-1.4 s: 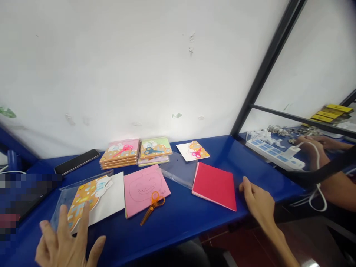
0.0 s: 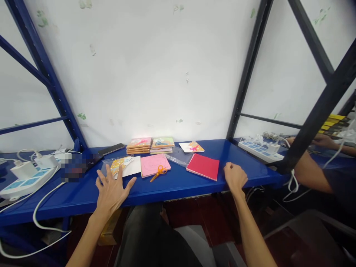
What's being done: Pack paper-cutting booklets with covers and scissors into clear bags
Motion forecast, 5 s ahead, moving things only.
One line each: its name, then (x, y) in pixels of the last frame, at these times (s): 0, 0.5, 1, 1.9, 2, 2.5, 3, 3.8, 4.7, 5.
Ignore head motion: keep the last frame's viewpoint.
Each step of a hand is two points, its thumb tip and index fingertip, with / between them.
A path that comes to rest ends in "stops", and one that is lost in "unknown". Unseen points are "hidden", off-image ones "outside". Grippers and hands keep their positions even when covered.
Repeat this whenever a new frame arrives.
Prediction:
red paper-cutting booklet: (203, 166) (203, 166) (204, 170) (190, 188) (188, 182) (191, 164) (192, 164) (188, 159) (80, 157) (81, 157)
left hand: (132, 177)/(120, 166) (132, 177)/(122, 166) (131, 175)/(126, 167) (182, 188)/(187, 190) (179, 183)/(184, 184) (179, 176)/(179, 172) (182, 164)/(181, 162) (182, 163)/(177, 154) (80, 160)/(71, 152) (80, 160)/(72, 153)
right hand: (225, 165)/(228, 166) (221, 155)/(223, 160) (206, 160)/(209, 160) (208, 169)/(208, 173) (216, 168)/(213, 176) (202, 163)/(204, 159) (200, 158)/(202, 155) (188, 159)/(191, 155) (126, 162)/(131, 160) (125, 161)/(129, 160)

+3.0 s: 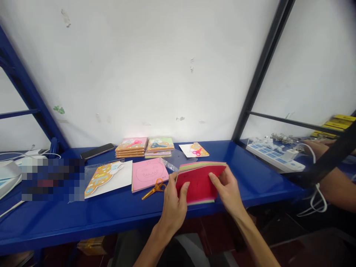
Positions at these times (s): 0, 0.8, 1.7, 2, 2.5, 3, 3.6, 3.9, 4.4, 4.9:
red paper-cutting booklet: (199, 184) (194, 176) (32, 174) (35, 174) (22, 176) (114, 196) (142, 211) (150, 216) (177, 203) (191, 195)
orange rabbit cover card: (109, 178) (109, 178) (107, 183) (107, 183) (103, 157) (183, 175) (190, 181) (200, 189) (213, 185) (217, 186)
left hand: (185, 180)/(183, 176) (184, 179)/(178, 164) (26, 181)/(15, 167) (27, 181)/(18, 167) outside (98, 192)/(111, 172) (132, 201)/(141, 182) (141, 202)/(148, 185) (189, 181)/(208, 169) unknown
right hand: (209, 172)/(210, 166) (193, 174)/(196, 166) (113, 170)/(119, 168) (112, 169)/(117, 167) (113, 137)/(126, 140) (208, 160)/(212, 169) (212, 168)/(214, 173) (222, 169)/(219, 171) (221, 167)/(216, 164) (215, 165)/(211, 164)

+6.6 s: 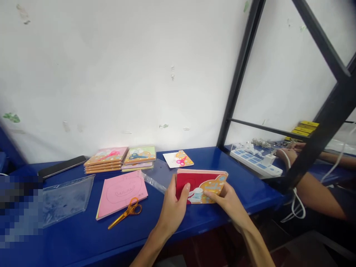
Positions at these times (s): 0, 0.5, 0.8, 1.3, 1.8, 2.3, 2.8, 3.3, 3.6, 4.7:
red paper-cutting booklet: (197, 185) (197, 188) (200, 190) (51, 212) (44, 211) (79, 211) (93, 208) (82, 207) (90, 215) (94, 216)
orange rabbit cover card: (209, 190) (207, 191) (207, 195) (79, 207) (72, 204) (101, 205) (110, 205) (105, 199) (109, 209) (115, 210)
clear plastic bag: (159, 178) (159, 178) (159, 178) (147, 184) (133, 205) (131, 211) (120, 213) (105, 221) (111, 219) (109, 223)
left hand: (188, 181)/(186, 172) (195, 195)/(187, 180) (192, 202)/(183, 184) (42, 214)/(63, 190) (40, 212)/(53, 191) (75, 207)/(85, 191) (95, 205)/(94, 192) (87, 202)/(83, 188) (92, 210)/(93, 195) (96, 215)/(100, 194)
right hand: (204, 190)/(204, 181) (200, 192)/(198, 190) (215, 182)/(200, 186) (163, 186)/(167, 183) (147, 206)/(157, 208) (150, 207)/(151, 216) (150, 204)/(153, 214) (129, 211)/(131, 219) (130, 202)/(134, 210) (125, 205)/(132, 191)

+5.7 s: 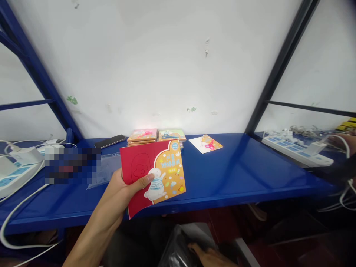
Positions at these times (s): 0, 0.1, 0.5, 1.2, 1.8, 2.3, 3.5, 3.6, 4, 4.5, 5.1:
red paper-cutting booklet: (149, 177) (149, 179) (148, 184) (143, 172) (140, 174) (140, 171) (148, 184) (148, 181) (172, 206) (169, 144) (138, 166)
orange rabbit cover card: (166, 176) (166, 178) (169, 182) (161, 169) (164, 168) (158, 168) (165, 185) (164, 181) (172, 199) (168, 166) (140, 181)
clear plastic bag: (183, 238) (183, 244) (220, 180) (212, 183) (206, 179) (206, 180) (196, 182) (191, 176) (177, 172) (171, 192) (138, 171)
left hand: (159, 172)/(151, 164) (157, 173)/(151, 163) (161, 179)/(149, 163) (156, 171)/(145, 171) (155, 172)/(143, 168) (150, 168)/(141, 168) (154, 181)/(153, 172) (155, 180)/(150, 171) (154, 201)/(166, 190) (166, 182)/(164, 167) (122, 158)/(121, 149)

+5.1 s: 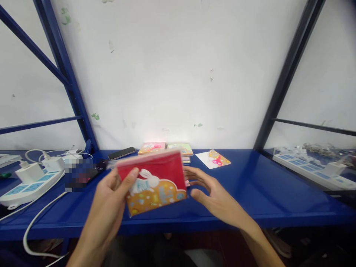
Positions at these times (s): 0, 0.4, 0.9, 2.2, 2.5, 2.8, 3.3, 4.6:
red paper-cutting booklet: (155, 178) (137, 174) (160, 186) (174, 191) (174, 191) (173, 190) (175, 189) (181, 188)
orange rabbit cover card: (156, 192) (137, 187) (159, 196) (173, 201) (172, 201) (172, 201) (174, 199) (178, 198)
orange scissors: hidden (174, 209) (205, 200) (191, 170) (191, 172) (180, 178) (167, 206) (173, 204)
clear plastic bag: (154, 182) (135, 177) (160, 189) (174, 193) (173, 192) (173, 192) (174, 190) (181, 191)
left hand: (143, 169)/(140, 161) (128, 163)/(124, 159) (152, 169)/(151, 168) (164, 175)/(166, 171) (164, 175)/(166, 170) (165, 176)/(167, 172) (165, 181)/(166, 170) (166, 182)/(163, 183)
right hand: (186, 192)/(179, 171) (174, 210)/(169, 205) (203, 204)/(209, 206) (194, 172)/(192, 166) (195, 171)/(189, 165) (183, 179)/(175, 167) (194, 175)/(193, 156) (202, 177)/(197, 178)

